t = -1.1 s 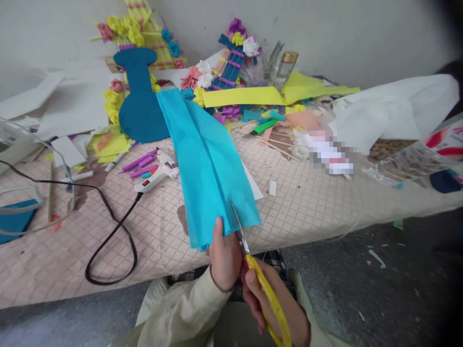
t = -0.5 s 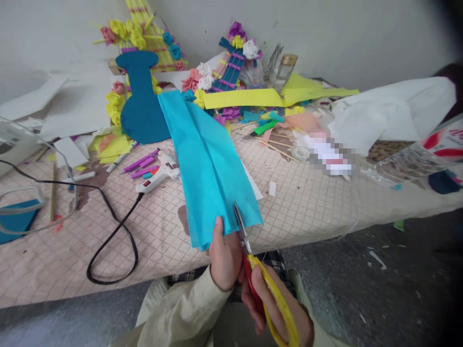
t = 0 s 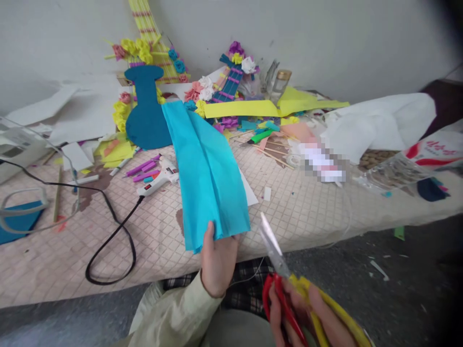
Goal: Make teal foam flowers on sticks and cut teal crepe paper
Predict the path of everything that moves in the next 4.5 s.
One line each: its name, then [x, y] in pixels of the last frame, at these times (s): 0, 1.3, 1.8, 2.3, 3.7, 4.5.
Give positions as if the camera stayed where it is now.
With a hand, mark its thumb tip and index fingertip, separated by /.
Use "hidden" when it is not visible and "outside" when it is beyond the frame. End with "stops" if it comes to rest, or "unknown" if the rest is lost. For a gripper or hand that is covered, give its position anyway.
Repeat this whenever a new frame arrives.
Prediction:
teal crepe paper sheet: [208, 178] [207, 189] [206, 187] [206, 186] [208, 188] [210, 187]
red and yellow handled scissors: hidden [259, 219] [255, 219] [252, 226] [260, 227] [285, 199]
small white paper strip: [267, 194] [254, 241] [249, 238] [245, 242] [248, 238] [271, 204]
left hand: [210, 219]/[216, 203] [248, 255]/[250, 256] [252, 256]/[256, 248] [251, 255]/[256, 248] [249, 255]/[255, 251] [247, 257]/[253, 251]

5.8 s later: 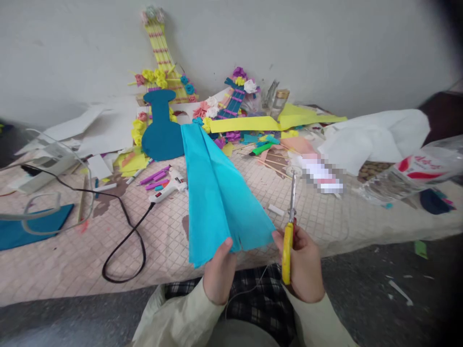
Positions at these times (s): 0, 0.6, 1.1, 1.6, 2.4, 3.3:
teal crepe paper sheet: [218, 198] [218, 190] [217, 188] [216, 193] stops
red and yellow handled scissors: [291, 224] [274, 256] [259, 286] [257, 281] [251, 266] [248, 266]
left hand: [226, 233]/[224, 215] [219, 221]/[221, 210] [220, 221]/[217, 207] [222, 225]/[225, 211] [226, 236]/[241, 227] [225, 237]/[239, 230]

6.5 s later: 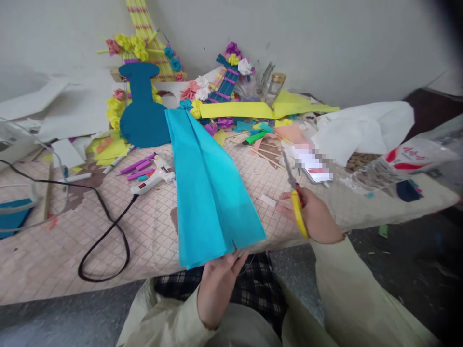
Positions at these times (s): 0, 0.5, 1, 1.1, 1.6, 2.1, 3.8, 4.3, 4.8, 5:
teal crepe paper sheet: [209, 193] [209, 193] [207, 190] [207, 190] [206, 190] [211, 191] [204, 210] [220, 186] [238, 121] [237, 133]
red and yellow handled scissors: [294, 190] [278, 197] [258, 221] [258, 221] [257, 221] [276, 193] [199, 149] [252, 109] [315, 116] [312, 125]
small white paper strip: [268, 200] [265, 203] [247, 231] [246, 230] [246, 229] [266, 202] hidden hidden [264, 195] [264, 195]
left hand: [232, 256]/[232, 259] [232, 260]/[239, 250] [232, 259]/[239, 249] [233, 259]/[240, 249] [233, 258]/[240, 250] [218, 259]/[230, 256] unknown
right hand: [278, 205]/[282, 198] [274, 208]/[274, 197] [256, 228]/[256, 220] [257, 229]/[256, 220] [257, 229]/[257, 219] [271, 204]/[272, 195] [192, 137]/[189, 137] [230, 103]/[233, 99] [302, 111]/[296, 113] [296, 127]/[291, 131]

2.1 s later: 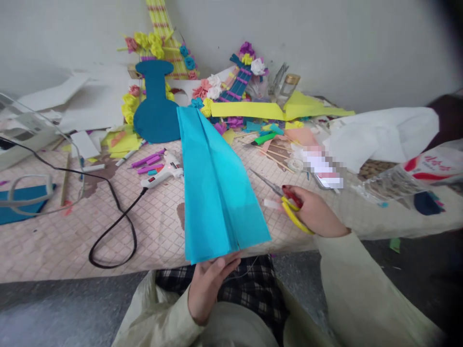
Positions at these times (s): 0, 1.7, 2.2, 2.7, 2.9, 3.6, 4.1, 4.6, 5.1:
teal crepe paper sheet: [218, 189] [209, 208] [229, 184] [248, 121] [247, 133] [246, 138] [248, 134] [250, 142] [246, 144]
red and yellow handled scissors: [284, 196] [208, 147] [264, 109] [329, 119] [324, 128] [330, 187] [319, 200] [241, 225] [237, 205]
right hand: [278, 207]/[279, 197] [202, 135]/[199, 135] [242, 102]/[246, 99] [315, 113]/[309, 115] [308, 130]/[302, 134] [306, 194]/[305, 211] [297, 207]/[293, 226] [237, 239]/[233, 261] [234, 211]/[233, 232]

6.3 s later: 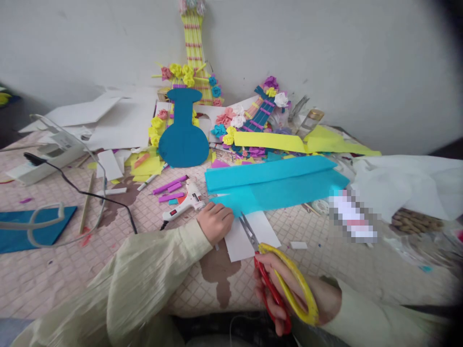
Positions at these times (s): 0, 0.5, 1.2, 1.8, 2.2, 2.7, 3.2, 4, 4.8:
teal crepe paper sheet: [271, 184] [270, 185] [278, 184] [281, 182] [279, 181] [275, 181] stops
red and yellow handled scissors: [258, 250] [256, 244] [256, 237] [260, 239] [257, 243] [251, 238] [248, 234] stops
left hand: [234, 219]/[232, 220] [232, 218]/[232, 219] [232, 223]/[235, 215] [230, 196]/[233, 195] [227, 199]/[229, 194] [226, 202]/[230, 197] stops
right hand: [254, 252]/[255, 278] [250, 247]/[253, 270] [253, 241]/[253, 264] [258, 242]/[252, 263] [253, 246]/[245, 262] [249, 241]/[243, 259] [249, 239]/[238, 256] [248, 236]/[239, 254] [247, 236]/[237, 254]

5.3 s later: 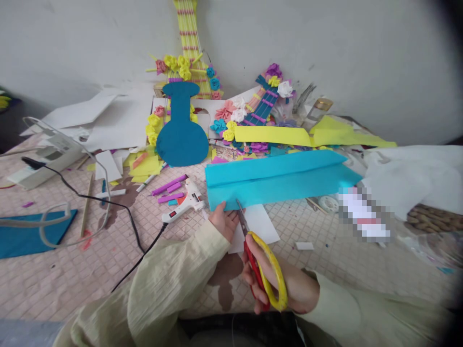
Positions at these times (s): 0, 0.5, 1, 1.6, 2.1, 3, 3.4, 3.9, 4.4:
red and yellow handled scissors: [247, 234] [247, 232] [246, 227] [246, 226] [246, 226] [245, 221] [245, 219] [244, 218] [244, 215]
right hand: [249, 237]/[238, 257] [251, 232]/[238, 253] [248, 226]/[237, 249] [248, 227]/[238, 247] [250, 226]/[244, 252] [244, 222]/[234, 239] [245, 222]/[234, 240] [244, 222]/[236, 241] [244, 215]/[234, 235]

